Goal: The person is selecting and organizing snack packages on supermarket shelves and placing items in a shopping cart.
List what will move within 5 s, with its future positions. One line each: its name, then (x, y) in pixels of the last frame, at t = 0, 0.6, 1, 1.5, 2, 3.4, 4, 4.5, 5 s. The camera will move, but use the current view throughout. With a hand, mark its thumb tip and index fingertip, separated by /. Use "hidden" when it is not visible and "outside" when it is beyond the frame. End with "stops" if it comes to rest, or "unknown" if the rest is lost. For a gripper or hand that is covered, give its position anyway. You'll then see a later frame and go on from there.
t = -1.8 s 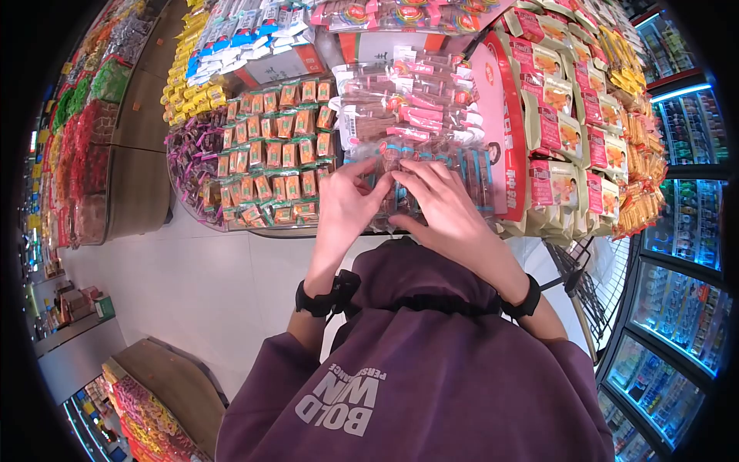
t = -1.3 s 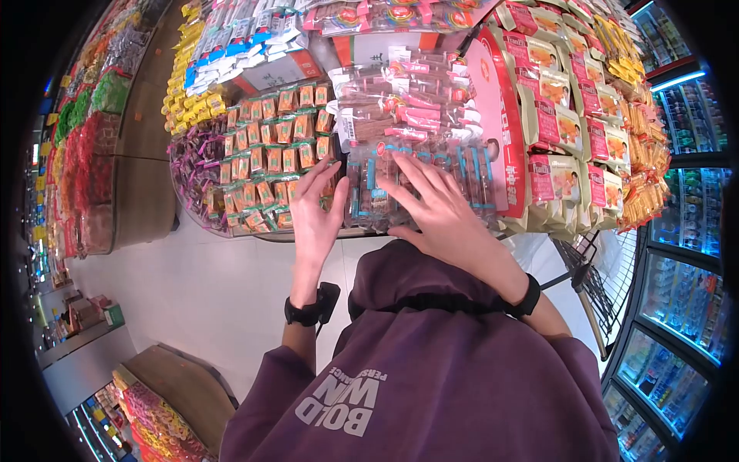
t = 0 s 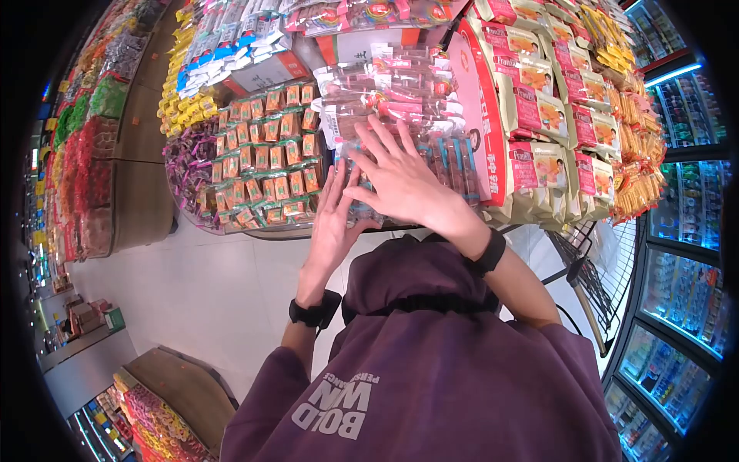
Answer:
clear pink-trimmed bag of hawthorn strips: hidden hidden hidden hidden hidden (540, 302) (373, 200) (388, 127) (381, 108)
left hand: (371, 224)/(359, 169) (402, 232)/(386, 196) (560, 274)/(578, 265) (607, 294)/(611, 284) (585, 293)/(582, 280) (528, 321)/(533, 280) (391, 239)/(385, 217) (354, 152)/(353, 151) (382, 138)/(366, 122)
right hand: (349, 192)/(355, 148) (479, 272)/(482, 261) (574, 276)/(581, 272) (627, 272)/(625, 269) (576, 233)/(575, 223) (574, 288)/(575, 284) (394, 224)/(394, 194) (427, 119)/(412, 113) (420, 116)/(415, 105)

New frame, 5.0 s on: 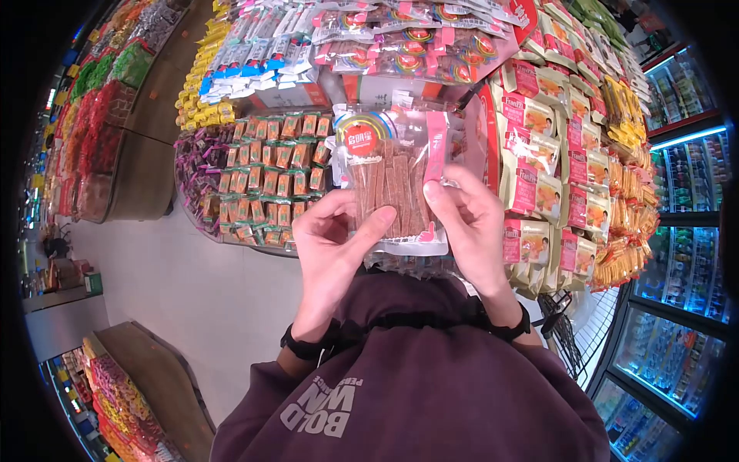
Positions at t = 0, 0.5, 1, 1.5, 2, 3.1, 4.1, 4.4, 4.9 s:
clear pink-trimmed bag of hawthorn strips: (390, 182) (435, 169) (433, 193) (436, 192) (432, 192) (491, 42) hidden hidden hidden
left hand: (386, 213)/(375, 195) (430, 249)/(435, 227) (430, 227)/(421, 209) (422, 235)/(420, 212) (425, 227)/(415, 199) (370, 208)/(374, 199) (314, 213)/(320, 205) (390, 307)/(408, 309) (559, 351)/(563, 345)
right hand: (424, 196)/(422, 183) (435, 201)/(437, 171) (448, 203)/(455, 178) (427, 230)/(436, 203) (455, 210)/(453, 187) (498, 66)/(524, 36) outside (643, 267)/(648, 241) (574, 341)/(573, 339)

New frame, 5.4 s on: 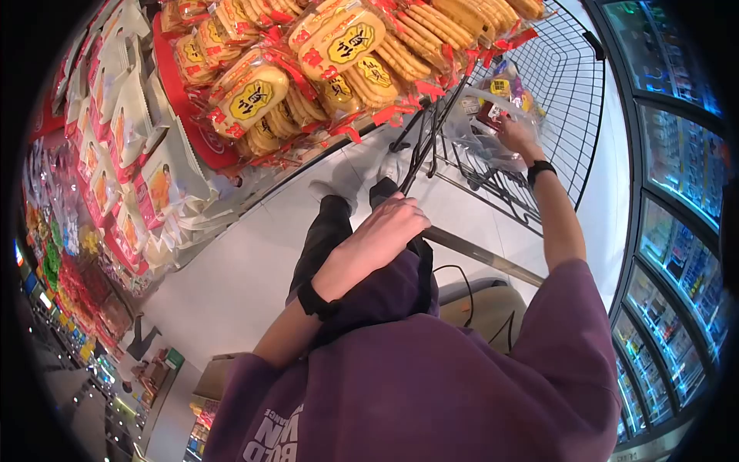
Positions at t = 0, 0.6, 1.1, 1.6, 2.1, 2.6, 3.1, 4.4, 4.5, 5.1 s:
dark red book-shaped hawthorn pack: (493, 114) (487, 118) (496, 160) (219, 364) (130, 372) (103, 327) (102, 316) (102, 327) (104, 322) (108, 315)
left hand: (406, 233)/(426, 224) (407, 229)/(423, 219) (407, 231)/(408, 209) (237, 317)/(223, 322) (130, 353)/(121, 354) (116, 327)/(106, 327) (105, 329)/(92, 319) (109, 330)/(104, 331) (111, 330)/(103, 327) (113, 325)/(103, 318)
right hand: (500, 131)/(497, 119) (497, 115)/(494, 110) (501, 156)/(495, 144) (266, 325)/(241, 329) (135, 357)/(127, 360) (119, 345)/(93, 326) (96, 324)/(85, 304) (105, 333)/(89, 330) (100, 329)/(83, 315) (105, 318)/(87, 312)

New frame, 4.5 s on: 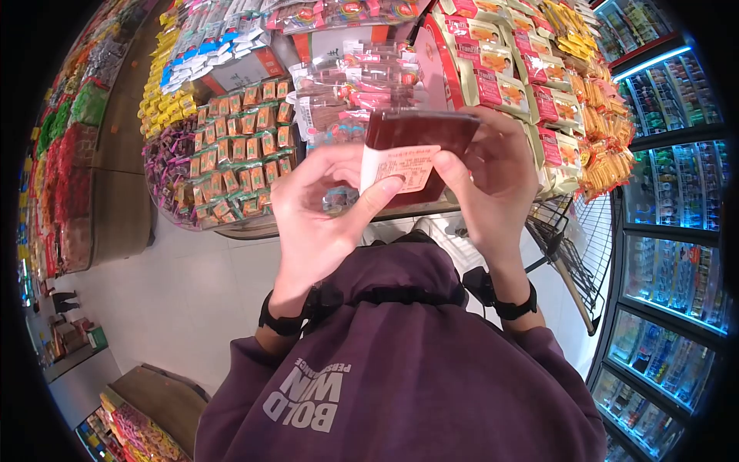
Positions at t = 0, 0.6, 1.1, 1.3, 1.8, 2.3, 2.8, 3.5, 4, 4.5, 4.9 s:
dark red book-shaped hawthorn pack: (416, 156) (415, 159) (501, 151) (510, 146) (544, 145) (550, 141) (542, 138) (467, 121) (317, 105) outside hidden
left hand: (389, 181)/(379, 158) (401, 179)/(388, 152) (471, 174)/(479, 152) (490, 156)/(483, 131) (515, 134)/(527, 131) (542, 145)/(536, 131) (533, 140)/(527, 129) (453, 129)/(448, 111) (290, 100)/(343, 107) (252, 87)/(303, 100) (230, 83)/(275, 103)
right hand: (437, 152)/(464, 104) (442, 155)/(483, 118) (515, 164)/(523, 136) (528, 154)/(536, 124) (557, 167)/(566, 158) (562, 135)/(565, 99) (559, 153)/(583, 111) (473, 175)/(475, 91) (304, 162)/(307, 71) outside unknown

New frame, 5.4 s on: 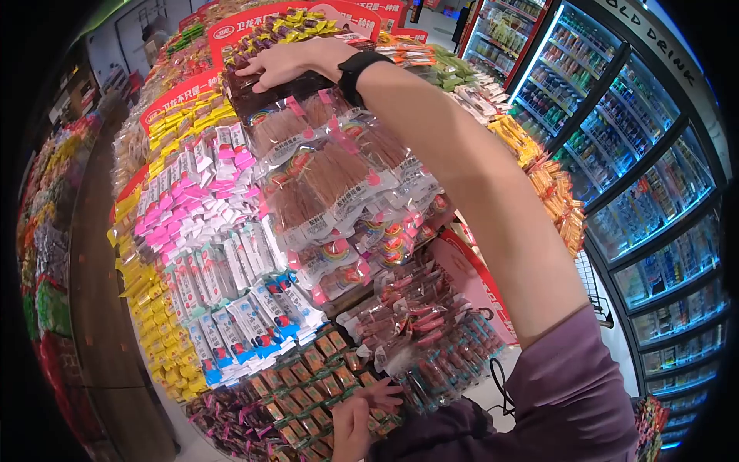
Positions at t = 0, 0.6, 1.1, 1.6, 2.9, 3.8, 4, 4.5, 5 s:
small yellow hawthorn snack packet: hidden hidden hidden hidden hidden (587, 321) (570, 347) (544, 397) (528, 412)
black wire shopping cart: (592, 289) (592, 289) (592, 289) (598, 275) (586, 262) (602, 292) (602, 292) (578, 295) (569, 301)
left hand: (355, 395)/(383, 380) (444, 399)/(459, 387) (577, 334)/(579, 328) (574, 320)/(573, 313) (569, 330)/(567, 325) (589, 329)/(583, 317) (573, 349)/(571, 334) (549, 397)/(542, 380) (513, 424)/(525, 392)
right hand: (253, 95)/(234, 76) (532, 250)/(528, 193) (598, 281)/(598, 284) (582, 309)/(579, 310) (522, 289)/(521, 284) (589, 323)/(596, 320) (576, 347)/(585, 346) (559, 310)/(562, 303) (559, 314)/(559, 321)

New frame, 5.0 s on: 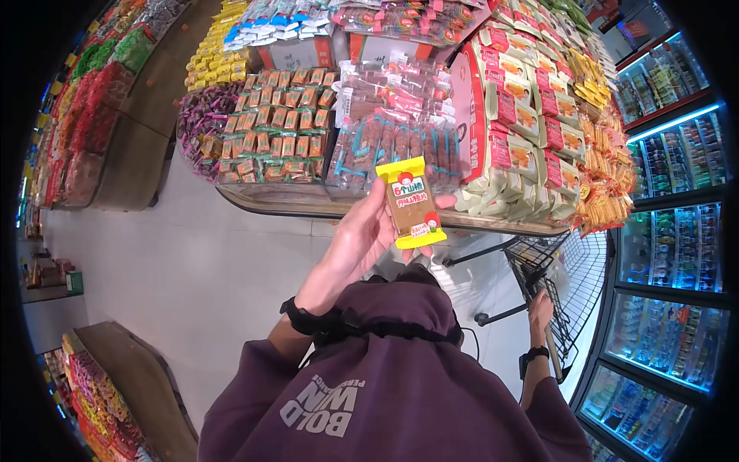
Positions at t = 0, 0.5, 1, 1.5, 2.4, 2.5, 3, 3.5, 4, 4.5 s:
small yellow hawthorn snack packet: (411, 203) (414, 152) (376, 116) (239, 142) (226, 120) (217, 120) (141, 144) (114, 137) (135, 91) (159, 58)
black wire shopping cart: (560, 283) (561, 275) (548, 273) (502, 275) (443, 261) (434, 261) (365, 252) (318, 241) (315, 250) (290, 234)
clear plastic bag of assorted snacks: (552, 275) (539, 277) (525, 280) (509, 282) (466, 279) (462, 278) hidden hidden hidden hidden
left hand: (377, 177)/(428, 172) (375, 129)/(431, 136) (342, 95)/(398, 109) (215, 125)/(262, 135) (214, 105)/(242, 116) (206, 106)/(232, 117) (136, 133)/(149, 141) (111, 126)/(123, 133) (134, 80)/(144, 91) (161, 45)/(167, 58)
right hand: (541, 287)/(536, 301) (530, 287)/(517, 303) (489, 286)/(492, 295) (466, 283)/(474, 284) (387, 254)/(396, 248) (379, 254)/(388, 250) (334, 245)/(349, 246) (299, 233)/(317, 231) (290, 244)/(296, 252) (264, 237)/(269, 240)

